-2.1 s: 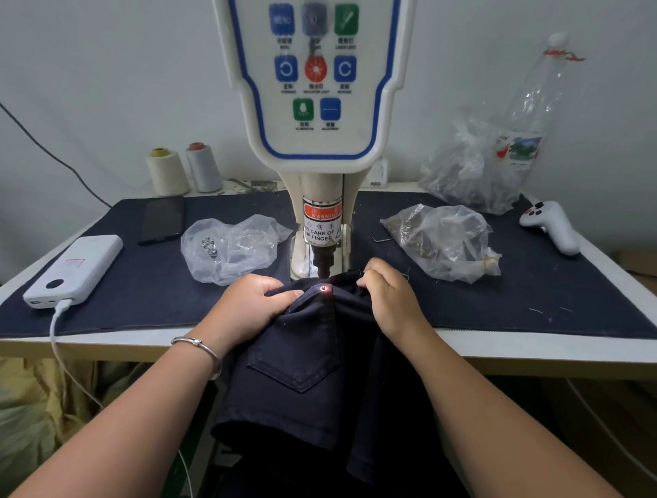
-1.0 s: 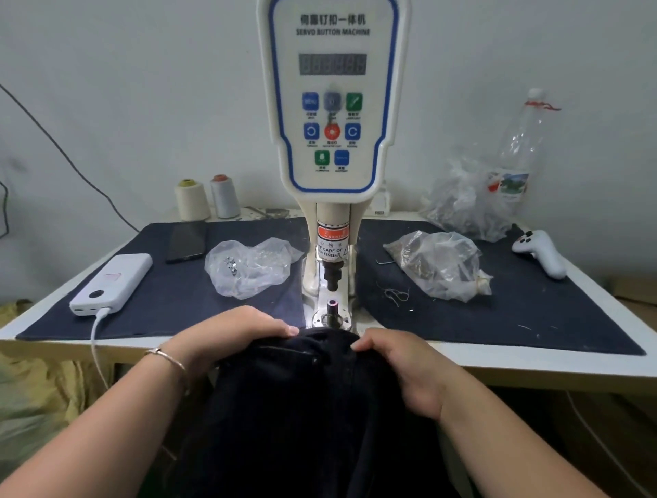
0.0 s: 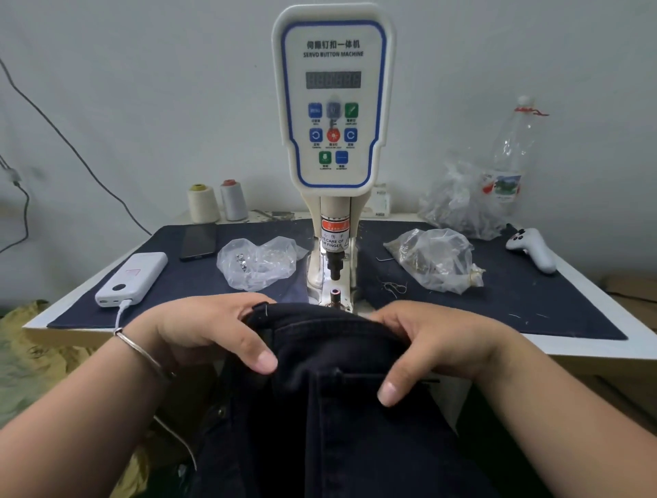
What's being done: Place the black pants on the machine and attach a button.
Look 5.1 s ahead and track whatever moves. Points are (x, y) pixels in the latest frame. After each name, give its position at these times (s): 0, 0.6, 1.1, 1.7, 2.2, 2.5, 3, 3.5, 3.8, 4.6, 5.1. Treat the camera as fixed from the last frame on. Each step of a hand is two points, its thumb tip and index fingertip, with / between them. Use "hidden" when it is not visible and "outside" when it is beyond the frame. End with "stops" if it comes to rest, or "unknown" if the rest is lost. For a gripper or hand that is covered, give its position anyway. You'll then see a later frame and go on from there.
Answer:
black pants: (323, 406) (315, 393) (254, 369) (255, 368) (258, 369) (258, 371) (258, 370) (260, 369) (259, 375) stops
small metal button cap: hidden hidden hidden hidden hidden hidden hidden hidden (367, 274) (338, 281) (335, 279)
left hand: (267, 369)/(301, 367) (298, 346)/(303, 342) (265, 305)/(256, 312) (264, 311)/(256, 317) (265, 310)/(255, 317) (268, 308)/(255, 316) stops
right hand: (384, 402)/(343, 378) (374, 354)/(368, 331) (455, 273)/(451, 273) (428, 267)/(420, 271) (435, 264)/(432, 265) (436, 275)/(440, 271) (441, 269)/(440, 274) (444, 257)/(446, 262) (367, 279)/(368, 282) (335, 284)/(337, 284) (344, 285)/(331, 282)

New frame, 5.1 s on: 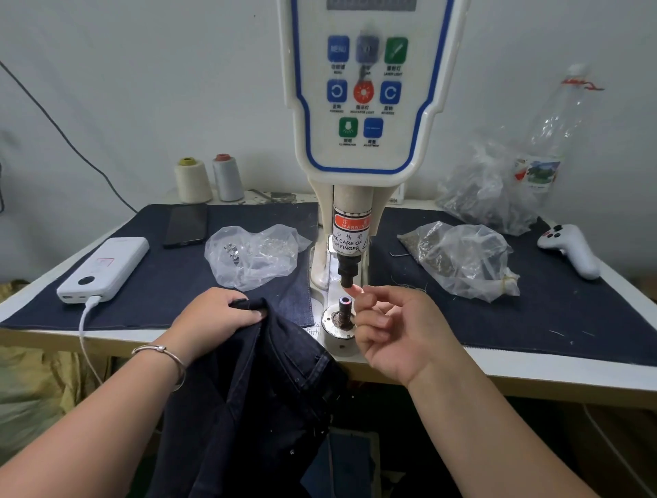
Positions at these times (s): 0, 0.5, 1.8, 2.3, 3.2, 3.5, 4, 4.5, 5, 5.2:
black pants: (249, 398) (250, 393) (251, 396) (253, 398) (253, 400) (249, 399) (233, 437) (316, 452) (344, 418) (337, 393)
small metal button stud: hidden hidden (436, 309) (353, 291) (344, 297) (345, 298) (349, 307) (349, 307) hidden hidden
left hand: (264, 311)/(244, 321) (264, 313)/(248, 323) (263, 313)/(245, 323) (263, 312)/(248, 323) (266, 312)/(248, 322) (265, 311)/(251, 323) (264, 355)/(263, 362) (313, 346)/(319, 350) (324, 304)/(316, 340) (317, 280)/(299, 308)
right hand: (359, 296)/(341, 290) (430, 299)/(422, 291) (433, 306)/(432, 310) (352, 295)/(354, 296) (343, 296)/(346, 296) (347, 297)/(345, 295) (323, 415)/(320, 317) (393, 426)/(365, 407) (379, 304)/(399, 332) (373, 277)/(413, 300)

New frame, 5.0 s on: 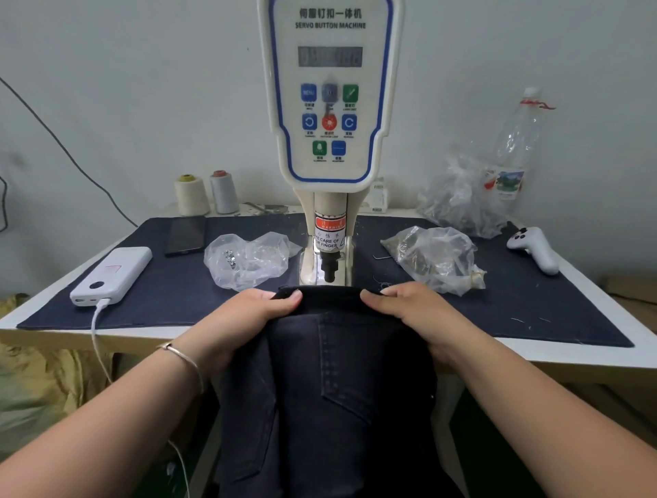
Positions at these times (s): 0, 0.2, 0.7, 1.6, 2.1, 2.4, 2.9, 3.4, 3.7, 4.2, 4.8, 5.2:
black pants: (326, 390) (322, 373) (325, 370) (323, 377) (322, 379) (324, 380) (321, 377) (321, 376) (329, 364) (301, 387) (321, 395) (335, 393)
left hand: (309, 294)/(302, 325) (304, 277)/(288, 301) (310, 276)/(284, 299) (302, 300)/(288, 299) (302, 301)/(287, 300) (301, 300)/(286, 300) (303, 299)/(287, 300) (302, 287)/(295, 303) (295, 267)/(299, 282) (259, 316)/(270, 324) (314, 387)/(330, 365) (307, 373)/(319, 372)
right hand: (355, 293)/(373, 317) (351, 272)/(386, 290) (355, 275)/(379, 295) (355, 286)/(369, 296) (357, 282)/(369, 293) (357, 282)/(370, 293) (358, 281)/(370, 294) (359, 277)/(378, 299) (354, 254)/(352, 274) (379, 375)/(343, 357) (344, 349)/(320, 324) (346, 303)/(351, 298)

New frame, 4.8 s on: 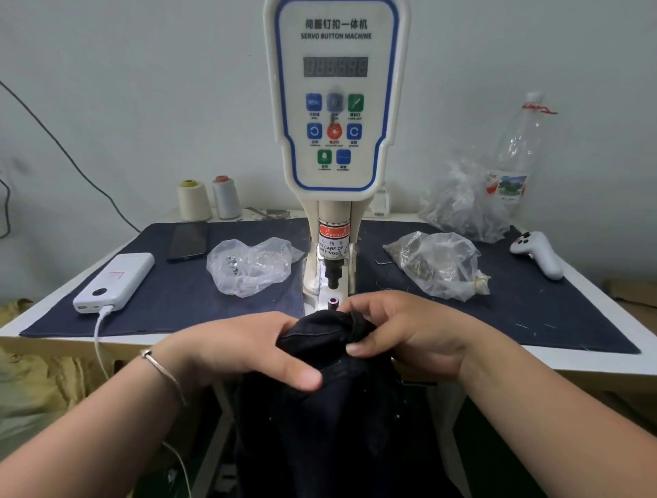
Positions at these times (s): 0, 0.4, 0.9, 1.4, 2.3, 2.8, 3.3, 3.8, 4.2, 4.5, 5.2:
black pants: (326, 406) (340, 403) (277, 376) (279, 367) (280, 367) (281, 368) (278, 375) (280, 381) stops
left hand: (320, 399)/(335, 375) (312, 383)/(324, 382) (261, 298)/(266, 309) (272, 306)/(263, 320) (272, 303)/(273, 309) stops
right hand: (350, 359)/(325, 333) (350, 311)/(356, 305) (471, 278)/(455, 276) (433, 279)/(441, 280) (434, 281)/(441, 275) (433, 278)/(447, 277) (456, 266)/(456, 273) (332, 298)/(342, 300) (330, 297)/(337, 297) (332, 295)/(336, 295) (335, 294)/(328, 292)

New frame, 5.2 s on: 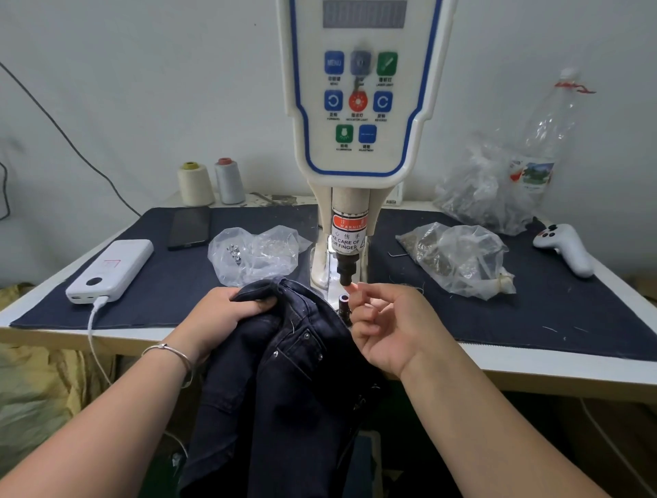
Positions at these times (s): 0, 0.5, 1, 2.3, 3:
black pants: (283, 385) (275, 397) (255, 383) (252, 382) (249, 384)
left hand: (276, 298)/(278, 304) (261, 305)/(264, 316) (258, 305)/(252, 320) (261, 302)/(244, 317) (261, 304)/(245, 317)
right hand: (349, 292)/(341, 289) (237, 265)/(222, 266) (239, 251)/(239, 237) (244, 252)/(247, 238) (243, 250)/(245, 237)

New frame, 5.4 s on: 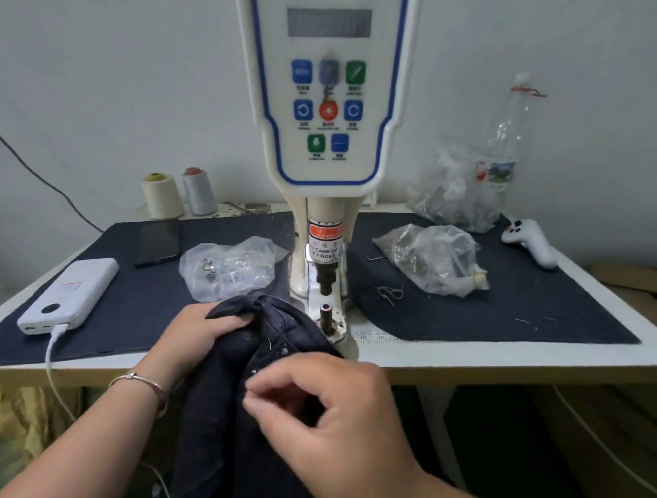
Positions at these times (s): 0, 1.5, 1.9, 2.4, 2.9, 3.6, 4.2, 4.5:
black pants: (236, 385) (269, 393) (269, 394) (270, 399) (268, 399) (267, 400) (268, 407) (265, 433)
small metal button stud: (246, 391) (426, 317) (421, 313) (331, 288) (321, 301) (321, 301) (325, 309) (325, 309)
left hand: (252, 319)/(256, 319) (254, 317)/(260, 314) (255, 318)/(257, 316) (252, 317)/(255, 318) (253, 315)/(256, 314) (254, 315)/(255, 313) (257, 319)/(254, 319) (259, 361)/(275, 351)
right hand: (256, 399)/(252, 389) (422, 321)/(426, 311) (418, 313)/(419, 316) (328, 291)/(328, 291) (320, 299)/(326, 301) (318, 301)/(322, 300) (368, 323)/(364, 320) (345, 388)/(360, 364)

